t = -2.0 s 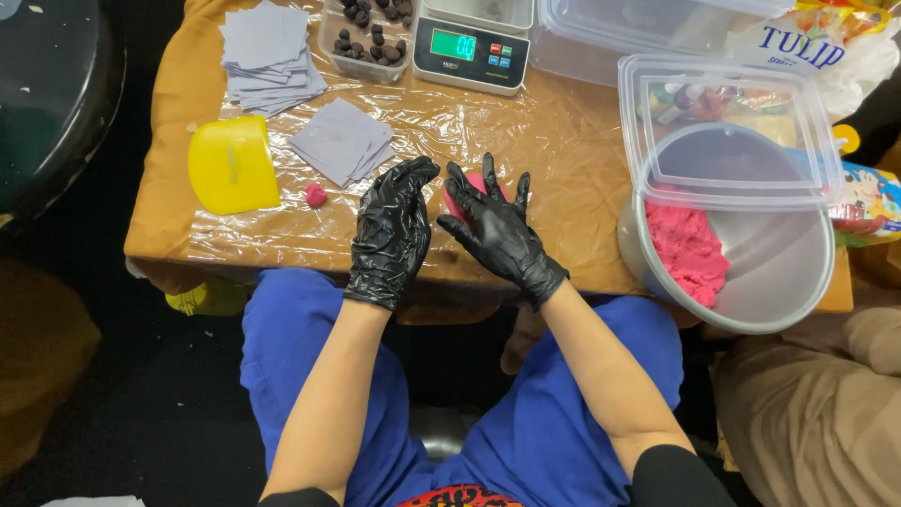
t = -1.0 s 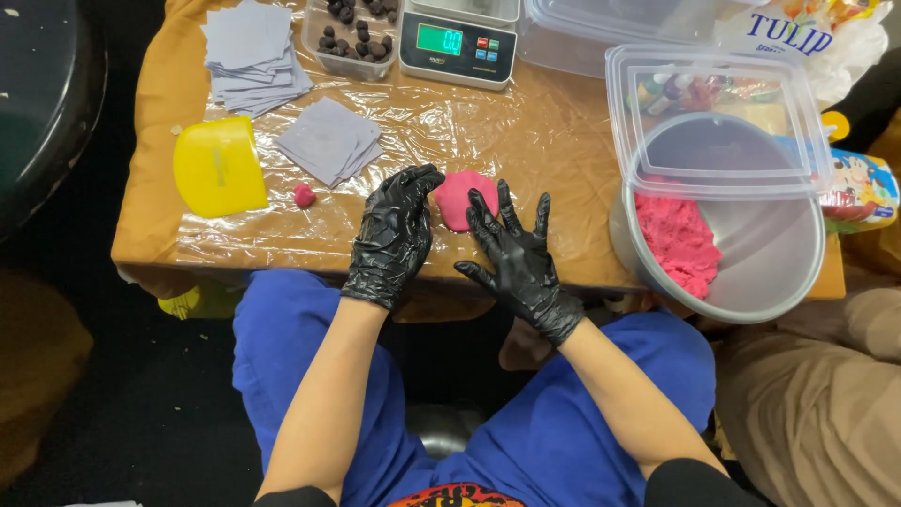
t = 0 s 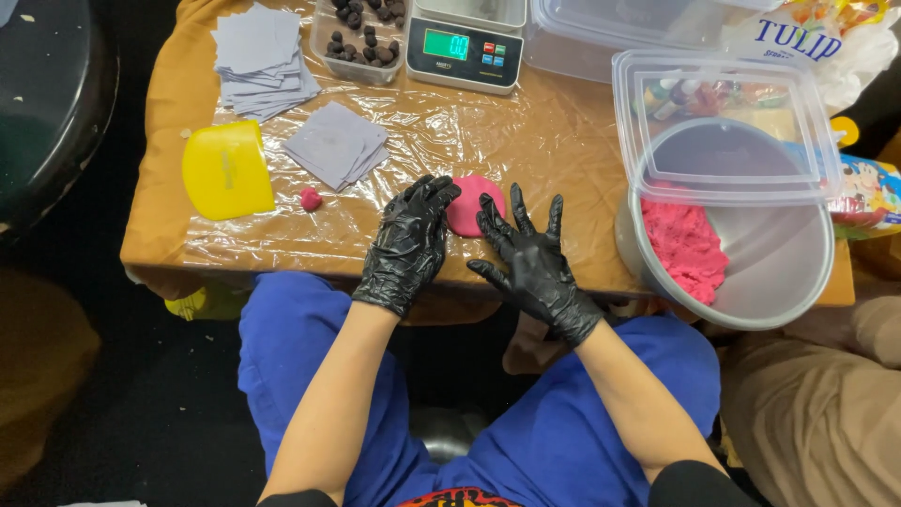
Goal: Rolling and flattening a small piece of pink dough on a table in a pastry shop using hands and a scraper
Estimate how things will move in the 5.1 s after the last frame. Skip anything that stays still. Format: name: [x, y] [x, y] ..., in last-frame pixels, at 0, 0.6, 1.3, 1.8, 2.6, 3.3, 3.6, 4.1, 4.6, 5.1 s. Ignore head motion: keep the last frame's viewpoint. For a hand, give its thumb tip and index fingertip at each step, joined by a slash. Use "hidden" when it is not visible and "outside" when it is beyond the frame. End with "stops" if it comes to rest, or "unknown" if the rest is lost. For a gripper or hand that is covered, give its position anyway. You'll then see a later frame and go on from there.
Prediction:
left hand: [440, 219]/[459, 190] [430, 211]/[446, 177] [425, 206]/[442, 174] [421, 202]/[437, 172] [471, 219]/[466, 177] [469, 225]/[449, 175] [477, 255]/[461, 196] [469, 274]/[463, 213] [406, 189]/[394, 144] [402, 188]/[385, 145]
right hand: [468, 262]/[475, 212] [459, 212]/[479, 159] [438, 211]/[445, 164] [427, 242]/[441, 184] [474, 208]/[479, 167] [477, 222]/[488, 173] [476, 256]/[485, 198] [485, 258]/[482, 209] [439, 260]/[438, 208] [422, 259]/[427, 198]

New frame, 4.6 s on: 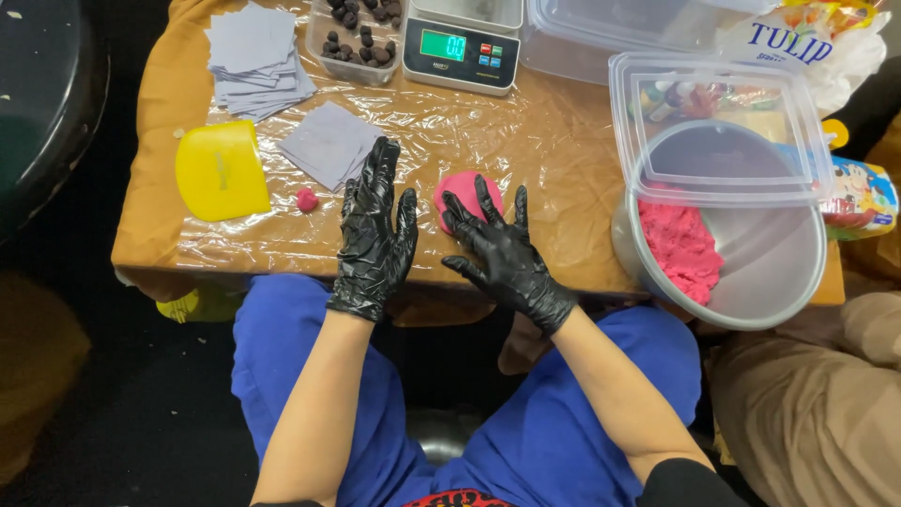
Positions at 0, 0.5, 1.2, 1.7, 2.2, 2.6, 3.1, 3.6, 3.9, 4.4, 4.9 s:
left hand: [408, 190]/[396, 145] [403, 189]/[387, 146] [409, 193]/[392, 149] [410, 195]/[395, 150] [414, 197]/[402, 153] [416, 199]/[404, 155] [418, 201]/[405, 155] stops
right hand: [441, 261]/[439, 209] [424, 261]/[429, 199] [438, 215]/[449, 163] [466, 209]/[475, 161] [476, 221]/[486, 168] [477, 205]/[489, 154] [480, 257]/[497, 194] [472, 273]/[476, 212] [458, 282]/[452, 218] [459, 218]/[457, 171] [451, 236]/[461, 178]

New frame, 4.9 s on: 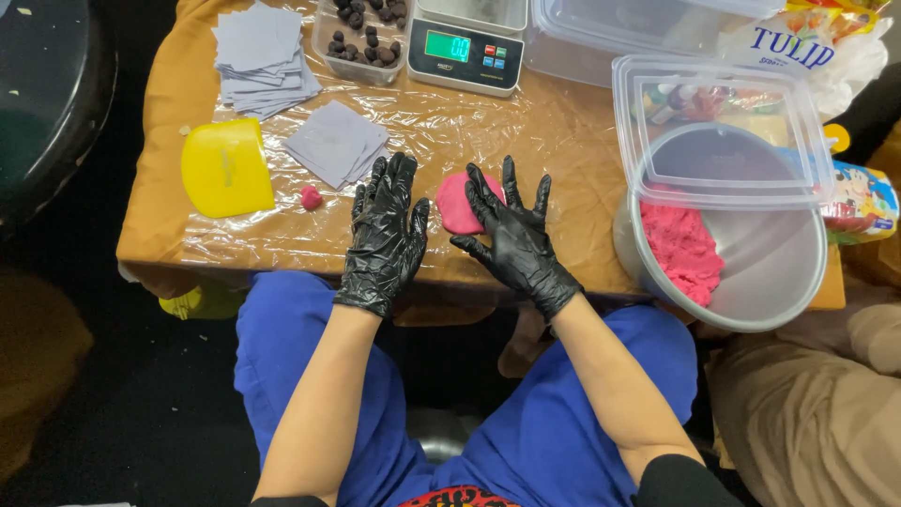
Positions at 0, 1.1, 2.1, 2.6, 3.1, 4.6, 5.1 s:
right hand: [454, 236]/[465, 179] [434, 246]/[443, 184] [451, 276]/[460, 208] [475, 250]/[492, 185] [463, 222]/[484, 162] [482, 214]/[486, 167] [478, 281]/[489, 207]

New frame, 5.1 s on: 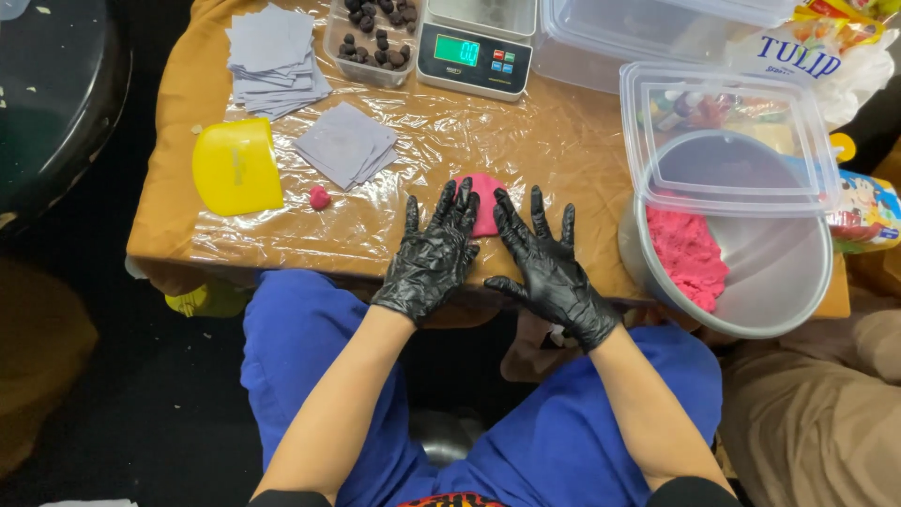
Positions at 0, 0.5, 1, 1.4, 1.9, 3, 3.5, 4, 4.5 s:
small dark chocolate piece: hidden hidden hidden hidden hidden hidden hidden [441, 52] [474, 193]
left hand: [474, 243]/[477, 199] [497, 267]/[482, 209] [449, 200]/[437, 151] [324, 146]/[338, 127] [252, 159]/[253, 120] [258, 162]/[258, 125] [264, 156]/[263, 119] [283, 153]/[282, 120] [411, 184]/[418, 165]
right hand: [483, 282]/[495, 209] [491, 262]/[500, 202] [475, 224]/[504, 159] [475, 175]/[469, 151] [380, 12]/outside [404, 18]/[392, 12] outside [455, 53]/[440, 28] [475, 199]/[473, 185]

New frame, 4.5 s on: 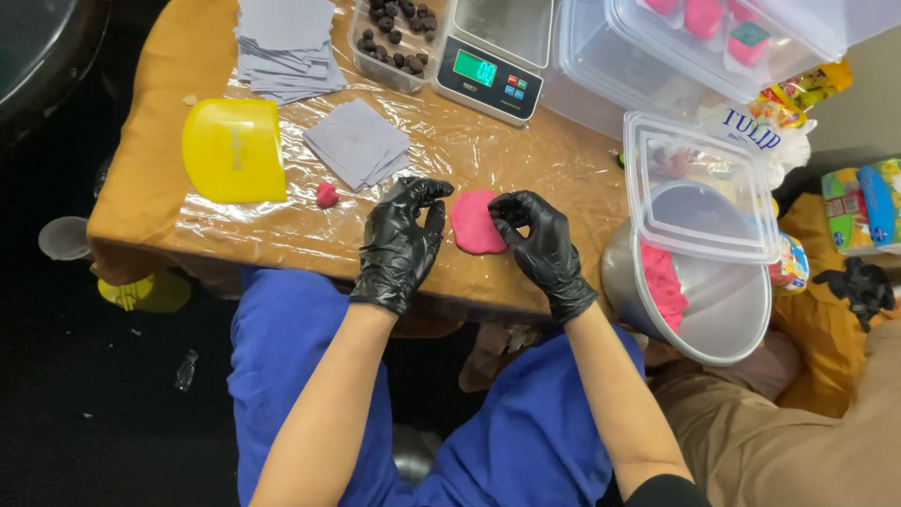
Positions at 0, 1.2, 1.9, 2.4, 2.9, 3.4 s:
flattened pink dough piece: [479, 223] [487, 218] [490, 213] [490, 218] stops
left hand: [442, 197]/[452, 179] [479, 223]/[461, 213] [488, 205]/[481, 210] [483, 182]/[459, 172] [506, 204]/[496, 197] [489, 204]/[496, 196]
right hand: [493, 218]/[495, 204] [500, 219]/[509, 209] [490, 222]/[503, 212] [493, 218]/[507, 212] [502, 260]/[506, 246] [500, 237]/[510, 237]

